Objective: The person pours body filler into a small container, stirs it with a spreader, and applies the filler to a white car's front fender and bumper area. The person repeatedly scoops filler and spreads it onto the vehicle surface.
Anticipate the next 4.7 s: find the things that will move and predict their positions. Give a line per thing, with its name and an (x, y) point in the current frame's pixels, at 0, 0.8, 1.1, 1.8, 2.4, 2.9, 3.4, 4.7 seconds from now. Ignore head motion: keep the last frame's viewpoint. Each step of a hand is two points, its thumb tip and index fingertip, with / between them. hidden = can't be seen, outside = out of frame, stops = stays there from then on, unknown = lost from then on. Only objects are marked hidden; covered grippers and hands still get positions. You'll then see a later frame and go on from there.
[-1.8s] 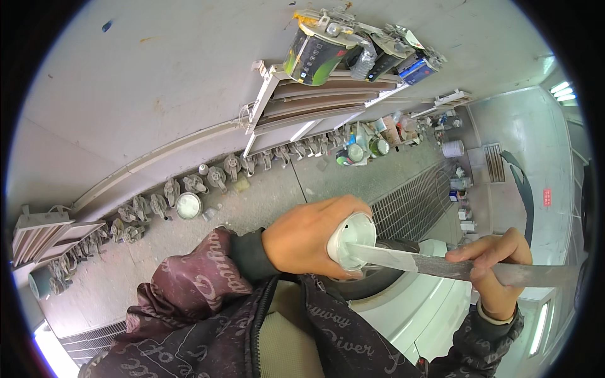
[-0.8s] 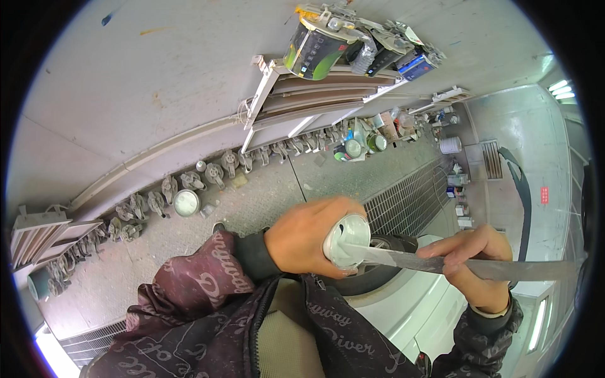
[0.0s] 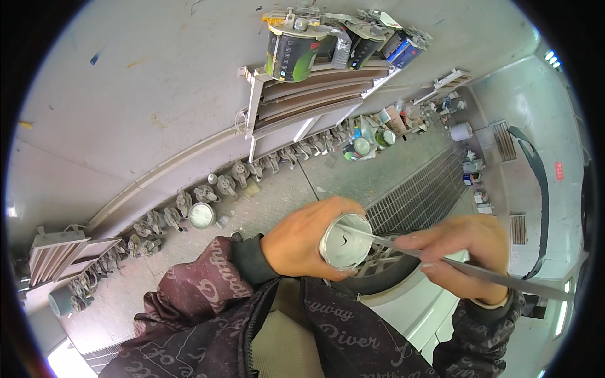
small cup of white paint: (345, 242) (384, 234) (403, 229) (440, 193) (459, 174) (476, 176) (481, 183) (436, 214)
long flat metal stirring stick: (452, 263) (476, 227) (481, 245) (493, 218) (500, 195) (511, 190) (506, 191) (451, 216)
left hand: (348, 267)/(361, 213) (384, 267)/(397, 211) (402, 255)/(415, 209) (438, 209)/(447, 184) (459, 184)/(465, 173) (476, 182)/(479, 176) (480, 186)/(485, 186) (432, 210)/(440, 221)
right hand: (419, 266)/(427, 258) (422, 235)/(424, 221) (445, 239)/(450, 228) (466, 206)/(473, 195) (485, 183)/(486, 179) (500, 182)/(503, 179) (499, 186)/(500, 188) (449, 213)/(448, 215)

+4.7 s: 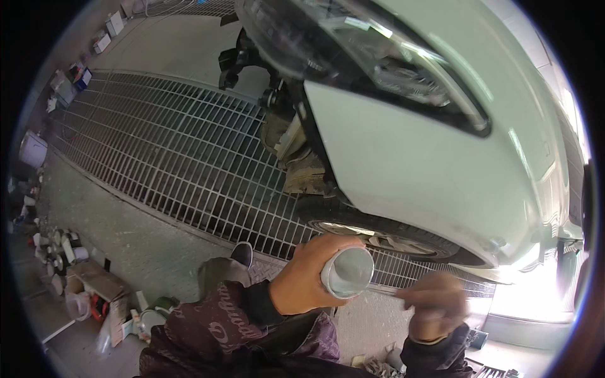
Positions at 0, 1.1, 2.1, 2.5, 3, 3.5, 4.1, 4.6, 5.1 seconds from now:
small cup of white paint: (348, 272) (327, 249) (343, 250) (351, 224) (345, 212) (338, 207) (332, 205) (380, 243) (390, 225)
long flat metal stirring stick: (430, 300) (409, 270) (427, 269) (440, 241) (420, 237) (434, 214) (433, 228) (467, 258) (464, 230)
left hand: (351, 297)/(360, 242) (337, 270)/(333, 231) (351, 269)/(350, 230) (359, 247)/(357, 201) (351, 232)/(348, 190) (345, 239)/(344, 184) (342, 236)/(342, 180) (382, 269)/(395, 226) (392, 253)/(397, 205)
right hand: (406, 306)/(408, 296) (394, 262)/(389, 263) (402, 260)/(395, 256) (425, 232)/(416, 228) (431, 229)/(421, 219) (472, 239)/(456, 226) (459, 243)/(452, 226) (458, 254)/(453, 246) (489, 255)/(478, 242)

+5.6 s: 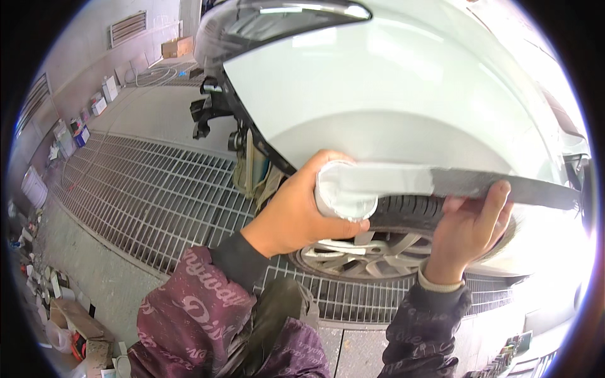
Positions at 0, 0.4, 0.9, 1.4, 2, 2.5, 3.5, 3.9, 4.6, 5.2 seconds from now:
small cup of white paint: (346, 192) (388, 155) (362, 172) (338, 174) (256, 186) (249, 169) (245, 176) (245, 172) (247, 176) (232, 193)
long flat metal stirring stick: (458, 183) (487, 137) (474, 144) (498, 154) (388, 151) (341, 173) (331, 181) (304, 194) (360, 153) (270, 192)
left hand: (366, 231)/(355, 167) (407, 200)/(394, 134) (383, 209)/(367, 147) (361, 210)/(347, 147) (277, 214)/(261, 159) (253, 200)/(259, 146) (238, 205)/(264, 159) (245, 202)/(259, 155) (243, 204)/(266, 158) (223, 227)/(252, 182)
right hand: (507, 183)/(487, 178) (510, 126)/(498, 130) (506, 142)/(491, 142) (486, 138)/(472, 138) (369, 144)/(350, 152) (355, 166)/(346, 164) (370, 204)/(350, 196) (301, 180)/(307, 176) (409, 160)/(394, 153) (260, 186)/(278, 183)

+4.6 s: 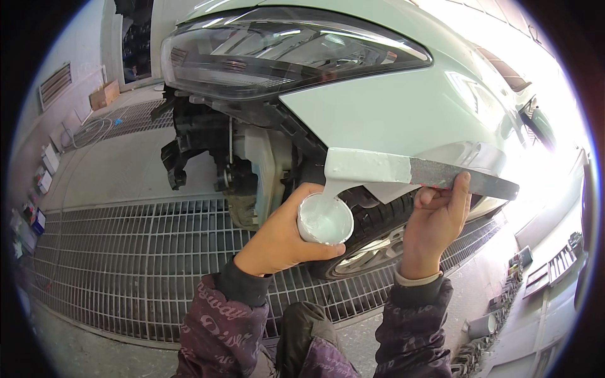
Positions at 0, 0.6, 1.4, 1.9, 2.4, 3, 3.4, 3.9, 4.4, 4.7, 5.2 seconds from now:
small cup of white paint: (325, 220) (316, 243) outside outside (155, 368) outside (75, 369) (104, 377) outside outside outside
long flat metal stirring stick: (425, 172) (422, 232) (251, 361) outside (118, 338) hidden hidden (77, 359) (87, 371) (85, 373) (90, 377)
left hand: (343, 249)/(330, 194) (327, 279)/(331, 224) outside/(221, 373) outside (177, 373)/(135, 361) outside/(79, 369) (79, 367)/(66, 361) (109, 377)/(95, 372) outside outside outside
right hand: (469, 174)/(451, 169) (427, 231)/(409, 221) (246, 364)/(244, 356) outside (120, 349)/(130, 336) unknown

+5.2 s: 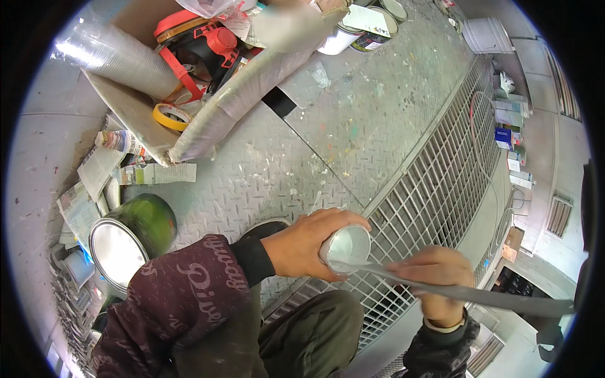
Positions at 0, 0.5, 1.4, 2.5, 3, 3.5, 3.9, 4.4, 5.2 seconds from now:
small cup of white paint: (346, 249) (351, 237) (342, 241) (337, 239) (341, 234) (342, 247) (337, 255) (329, 247) (340, 240)
long flat metal stirring stick: (449, 291) (449, 265) (434, 273) (424, 285) (437, 269) (423, 295) (431, 291) (420, 294) (402, 277)
left hand: (341, 277)/(367, 229) (348, 263)/(369, 216) (341, 266)/(363, 217) (338, 263)/(359, 217) (341, 258)/(359, 212) (336, 270)/(362, 229) (329, 282)/(360, 242) (325, 273)/(351, 233) (337, 268)/(360, 221)
right hand: (405, 288)/(407, 272) (430, 263)/(420, 253) (427, 272)/(413, 266) (403, 274)/(396, 268) (422, 267)/(419, 261) (373, 277)/(376, 262) (400, 291)/(400, 281) (381, 275)/(377, 270) (412, 288)/(417, 278)

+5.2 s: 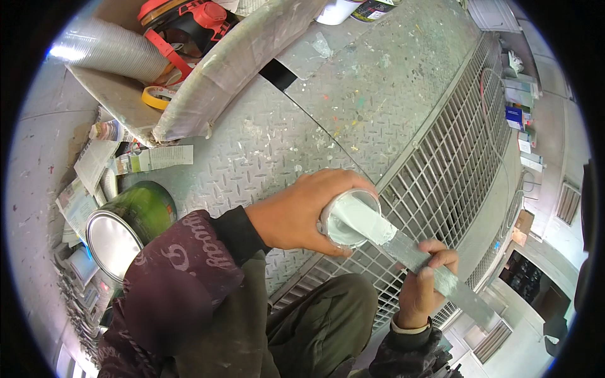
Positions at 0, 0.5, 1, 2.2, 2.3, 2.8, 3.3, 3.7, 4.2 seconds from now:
small cup of white paint: (350, 218) (349, 215) (360, 226) (359, 212) (362, 216) (349, 210) (346, 205) (338, 211) (276, 133)
long flat metal stirring stick: (418, 260) (424, 261) (433, 271) (406, 239) (398, 233) (429, 248) (374, 223) (400, 241) (393, 259)
left hand: (346, 250)/(371, 197) (347, 255)/(376, 193) (354, 253)/(383, 205) (359, 248)/(380, 188) (362, 251)/(383, 192) (348, 241)/(369, 184) (349, 244)/(369, 179) (338, 246)/(362, 181) (291, 159)/(279, 109)
right hand: (430, 273)/(434, 261) (446, 274)/(450, 269) (444, 290)/(454, 273) (436, 246)/(426, 246) (426, 240)/(417, 241) (454, 260)/(443, 264) (413, 238)/(408, 226) (430, 253)/(429, 243) (423, 262)/(409, 263)

